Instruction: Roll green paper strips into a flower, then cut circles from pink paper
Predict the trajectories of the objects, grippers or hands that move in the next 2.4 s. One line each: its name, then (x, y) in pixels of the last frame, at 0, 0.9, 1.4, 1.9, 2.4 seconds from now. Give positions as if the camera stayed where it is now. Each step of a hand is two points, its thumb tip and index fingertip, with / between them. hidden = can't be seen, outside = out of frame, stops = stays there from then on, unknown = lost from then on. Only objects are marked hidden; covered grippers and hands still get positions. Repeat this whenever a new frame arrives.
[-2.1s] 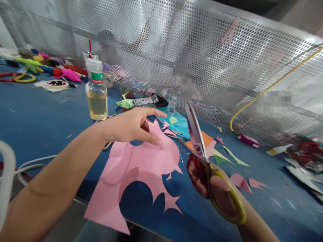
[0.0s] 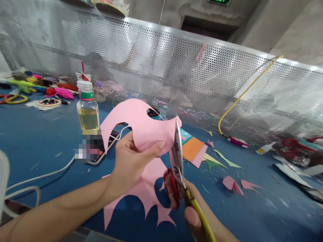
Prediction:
pink paper piece with curved cutouts: (139, 118) (130, 119) (130, 115) (134, 114) (139, 109)
pink paper circle: (152, 138) (153, 141) (151, 140) (148, 136) (147, 135)
left hand: (165, 142)/(157, 135) (166, 144)/(161, 150) (162, 143)/(154, 142) (161, 140)/(151, 135) (157, 138)/(150, 133)
right hand: (197, 223)/(162, 182) (195, 203)/(171, 189) (194, 206)/(173, 191) (192, 202)/(174, 191) (189, 200)/(175, 194)

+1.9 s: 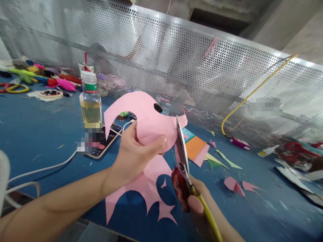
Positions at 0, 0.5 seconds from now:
pink paper piece with curved cutouts: (141, 108) (147, 103)

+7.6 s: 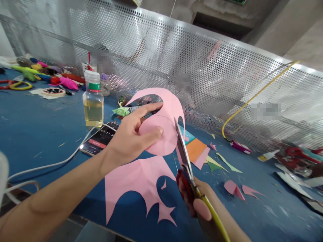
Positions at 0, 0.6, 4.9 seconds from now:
pink paper piece with curved cutouts: (171, 105) (174, 106) (197, 138)
pink paper circle: (159, 135) (154, 133) (164, 141)
left hand: (161, 129)/(160, 104) (158, 129)/(163, 104) (172, 136)/(163, 140)

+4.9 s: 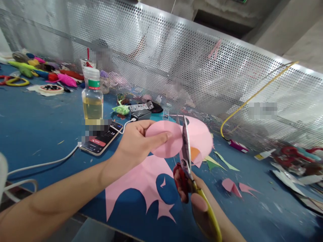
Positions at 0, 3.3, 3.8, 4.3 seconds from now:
pink paper piece with curved cutouts: (198, 136) (193, 147) (181, 140) (162, 167)
pink paper circle: (165, 138) (156, 127) (155, 126) (159, 131)
left hand: (173, 134)/(163, 138) (165, 124)/(158, 120) (164, 126)/(158, 121) (169, 130)/(162, 122)

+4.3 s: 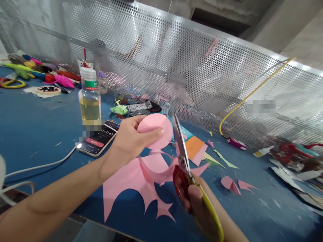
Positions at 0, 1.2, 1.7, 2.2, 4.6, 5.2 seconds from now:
red and yellow handled scissors: (187, 172) (205, 154) (205, 152) (196, 147) (205, 165) (205, 165)
pink paper piece with curved cutouts: (160, 167) (169, 158) (167, 99) (153, 108) (150, 120) (150, 120)
large pink paper sheet with cutouts: (131, 179) (131, 179) (131, 179) (131, 179) (192, 144) (194, 144)
pink paper circle: (155, 131) (142, 141) (142, 141) (142, 141) (142, 141) (171, 155)
pink paper circle: (155, 131) hidden (142, 176) stops
left hand: (166, 129)/(160, 122) (156, 158)/(150, 154) (157, 101)/(151, 101) (153, 102)/(150, 99) (135, 149)/(134, 142) (165, 157)/(168, 159)
right hand: (197, 185)/(178, 183) (200, 145)/(196, 154) (200, 145)/(196, 153) (193, 147)/(193, 153) (205, 140)/(207, 139) (169, 163)/(169, 154)

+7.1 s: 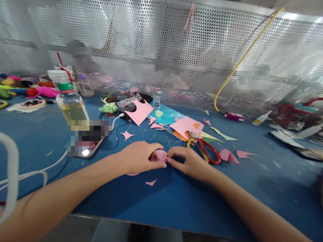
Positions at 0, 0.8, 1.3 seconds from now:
left hand: (163, 163)/(162, 153) (150, 167)/(157, 163) (152, 169)/(156, 165)
right hand: (169, 159)/(168, 162) (165, 152)/(168, 155) (164, 158)/(161, 157)

